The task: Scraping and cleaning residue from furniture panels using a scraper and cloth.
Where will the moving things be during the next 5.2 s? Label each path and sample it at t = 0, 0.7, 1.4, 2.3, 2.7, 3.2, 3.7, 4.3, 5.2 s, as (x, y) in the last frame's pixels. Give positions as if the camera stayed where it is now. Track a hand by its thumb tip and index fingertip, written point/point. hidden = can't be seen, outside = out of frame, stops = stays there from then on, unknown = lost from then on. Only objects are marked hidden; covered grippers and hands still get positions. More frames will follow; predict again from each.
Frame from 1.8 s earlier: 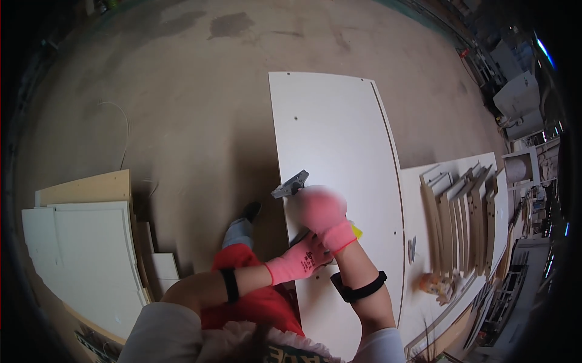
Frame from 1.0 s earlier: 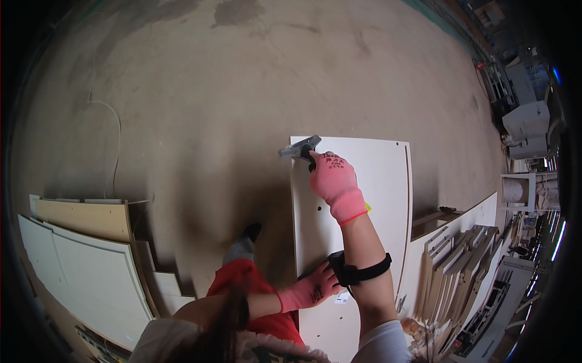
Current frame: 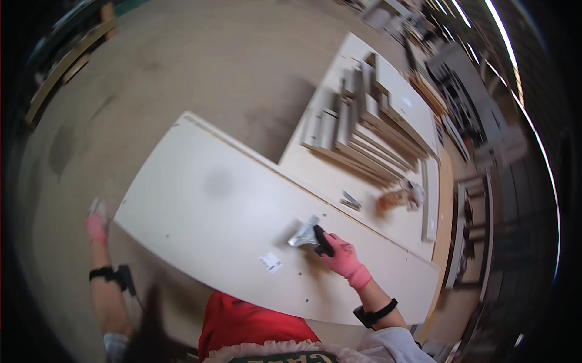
yellow-handled scraper: (324, 241) (382, 248) (338, 213) (226, 134) (220, 134) (197, 207) (145, 252) (158, 221) (196, 156)
small crumpled grey rag: (97, 208) (120, 178) (123, 192) (151, 197) (148, 197) (138, 241) (130, 242) (134, 243) (135, 242)
left hand: (116, 203)/(113, 194) (119, 176)/(113, 174) (123, 190)/(117, 190) (146, 198)/(148, 197) (145, 197)/(147, 196) (137, 229)/(143, 218) (134, 238)/(145, 232) stops
right hand: (331, 255)/(331, 235) (382, 255)/(378, 243) (341, 221)/(332, 211) (228, 139)/(220, 132) (221, 138)/(215, 131) (190, 210)/(197, 194) (140, 259)/(146, 244) (151, 226)/(160, 216) (193, 152)/(197, 151)

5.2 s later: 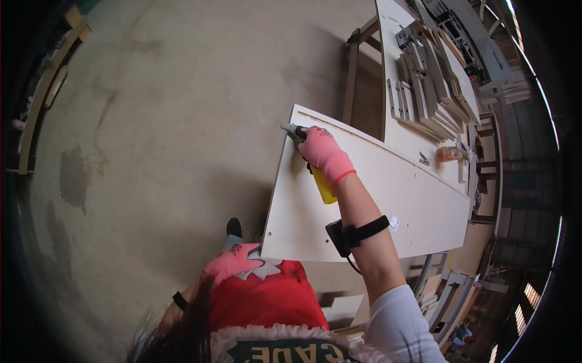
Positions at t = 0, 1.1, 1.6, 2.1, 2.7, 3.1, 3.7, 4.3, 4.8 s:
yellow-handled scraper: (307, 150) (336, 125) (410, 248) (412, 285) (414, 320) (426, 258) (425, 195) (444, 201) (460, 210)
small crumpled grey rag: (261, 266) (262, 194) (242, 107) (273, 120) (398, 304) (403, 181) (383, 163) (363, 158) (437, 266)
left hand: (261, 263)/(265, 249) (265, 225)/(259, 205) (243, 108)/(235, 109) (263, 127)/(257, 112) (398, 300)/(402, 299) (398, 193)/(404, 177) (381, 183)/(382, 165) (366, 173)/(364, 159) (435, 263)/(438, 262)
right hand: (305, 146)/(301, 142) (331, 112)/(329, 106) (411, 242)/(415, 233) (420, 280)/(426, 273) (426, 312)/(424, 311) (424, 263)/(428, 254) (422, 199)/(415, 195) (445, 204)/(442, 196) (460, 216)/(460, 206)

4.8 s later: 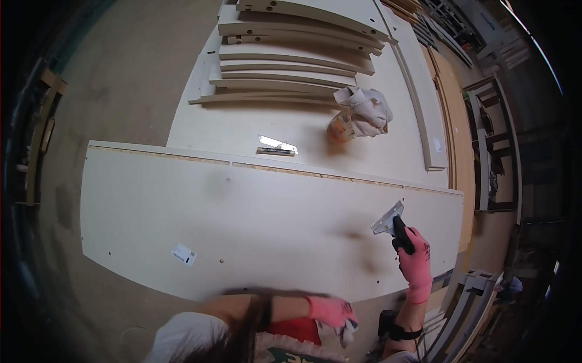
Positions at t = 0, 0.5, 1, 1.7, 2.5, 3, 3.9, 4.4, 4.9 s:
yellow-handled scraper: (401, 235) (283, 217) (278, 214) (282, 209) (361, 215) (417, 237) (402, 150) stops
small crumpled grey rag: (346, 331) (173, 185) (186, 177) (188, 176) (149, 166) (357, 318) (288, 128) stops
larger beige cloth: (366, 110) (366, 110) (366, 110) (366, 110) (366, 110) (366, 110) (366, 110) (388, 93) (366, 196)
clear plastic bottle with orange label: (343, 127) (343, 127) (343, 127) (343, 127) (343, 127) (343, 127) (351, 123) (355, 121) (361, 121)
left hand: (342, 326)/(356, 323) (164, 205)/(159, 183) (184, 201)/(180, 180) (186, 200)/(182, 180) (168, 183)/(155, 170) (348, 310)/(360, 306) (292, 143)/(280, 113) (341, 155)/(324, 116) (339, 197)/(341, 185)
right hand: (400, 249)/(399, 228) (283, 226)/(271, 218) (280, 223)/(269, 216) (289, 218)/(276, 209) (366, 227)/(361, 208) (409, 247)/(414, 224) (382, 151)/(402, 113) (392, 104)/(390, 94) (389, 200)/(366, 189)

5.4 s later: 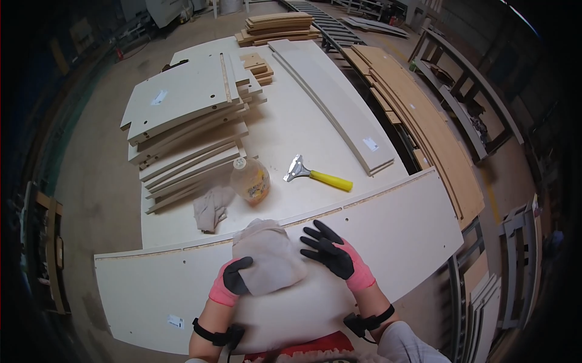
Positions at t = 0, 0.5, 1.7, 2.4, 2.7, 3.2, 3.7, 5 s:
yellow-handled scraper: (316, 175) (316, 175) (316, 175) (316, 175) (316, 175) (316, 175) (299, 167) (297, 170)
larger beige cloth: (266, 258) (277, 288) (326, 237) (332, 238) (335, 226) (309, 229) (365, 201) (423, 188)
clear plastic bottle with orange label: (250, 181) (250, 181) (290, 207) (292, 206) (263, 185) (249, 178) stops
left hand: (251, 260)/(265, 252) (260, 297)/(273, 280) (278, 224)/(293, 214) (277, 222)/(292, 207) (261, 201)/(248, 178) (275, 215)/(264, 194) (296, 172)/(300, 162) (309, 228)/(302, 214)
right hand: (326, 241)/(314, 224) (284, 289)/(268, 279) (351, 226)/(328, 218) (329, 235)/(333, 231) (358, 215)/(334, 204) (302, 245)/(310, 221) (357, 216)/(365, 196) (416, 197)/(424, 185)

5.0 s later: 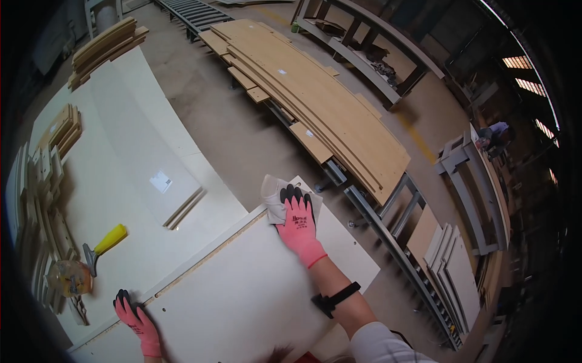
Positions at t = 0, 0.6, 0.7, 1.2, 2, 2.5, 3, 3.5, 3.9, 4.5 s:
larger beige cloth: (286, 200) (371, 265) (400, 292) (361, 257) (225, 234) (261, 212) (109, 331) (107, 330) (112, 323) hidden
left hand: (141, 307)/(128, 294) (165, 290)/(154, 277) (164, 287)/(153, 275) (160, 283)/(151, 271) (161, 290)/(150, 276) outside unknown
right hand: (277, 217)/(288, 194) (365, 276)/(377, 264) (391, 291)/(395, 285) (348, 282)/(362, 263) (217, 258)/(224, 230) (262, 233)/(270, 208) (118, 347)/(105, 327) (116, 341)/(103, 323) (122, 338)/(111, 318) unknown

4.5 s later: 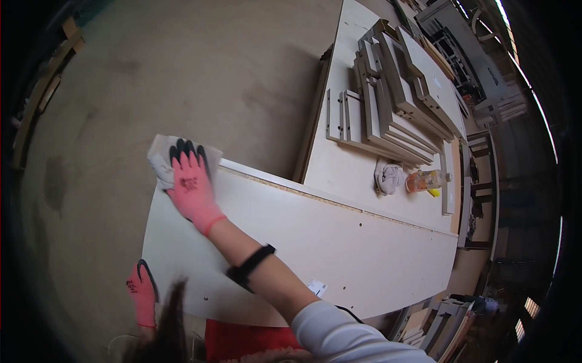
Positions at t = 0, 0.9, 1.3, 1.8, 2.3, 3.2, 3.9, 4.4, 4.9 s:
larger beige cloth: (177, 162) (274, 190) (304, 184) (147, 307) (143, 245) (226, 300) (340, 230) (309, 216) (331, 294)
left hand: (143, 267)/(143, 268) (135, 267)/(134, 265) (144, 269)/(148, 273) (119, 294)/(126, 280) (149, 324)/(154, 316) (141, 201)/(137, 195) (128, 193)/(140, 188) (77, 219)/(86, 211) (288, 175)/(291, 158)
right hand: (177, 187)/(187, 157) (267, 206)/(279, 188) (298, 196)/(314, 180) (160, 318)/(142, 303) (153, 270)/(135, 247) (225, 320)/(214, 302) (328, 240)/(339, 227) (296, 230)/(312, 215) (318, 308)/(329, 291)

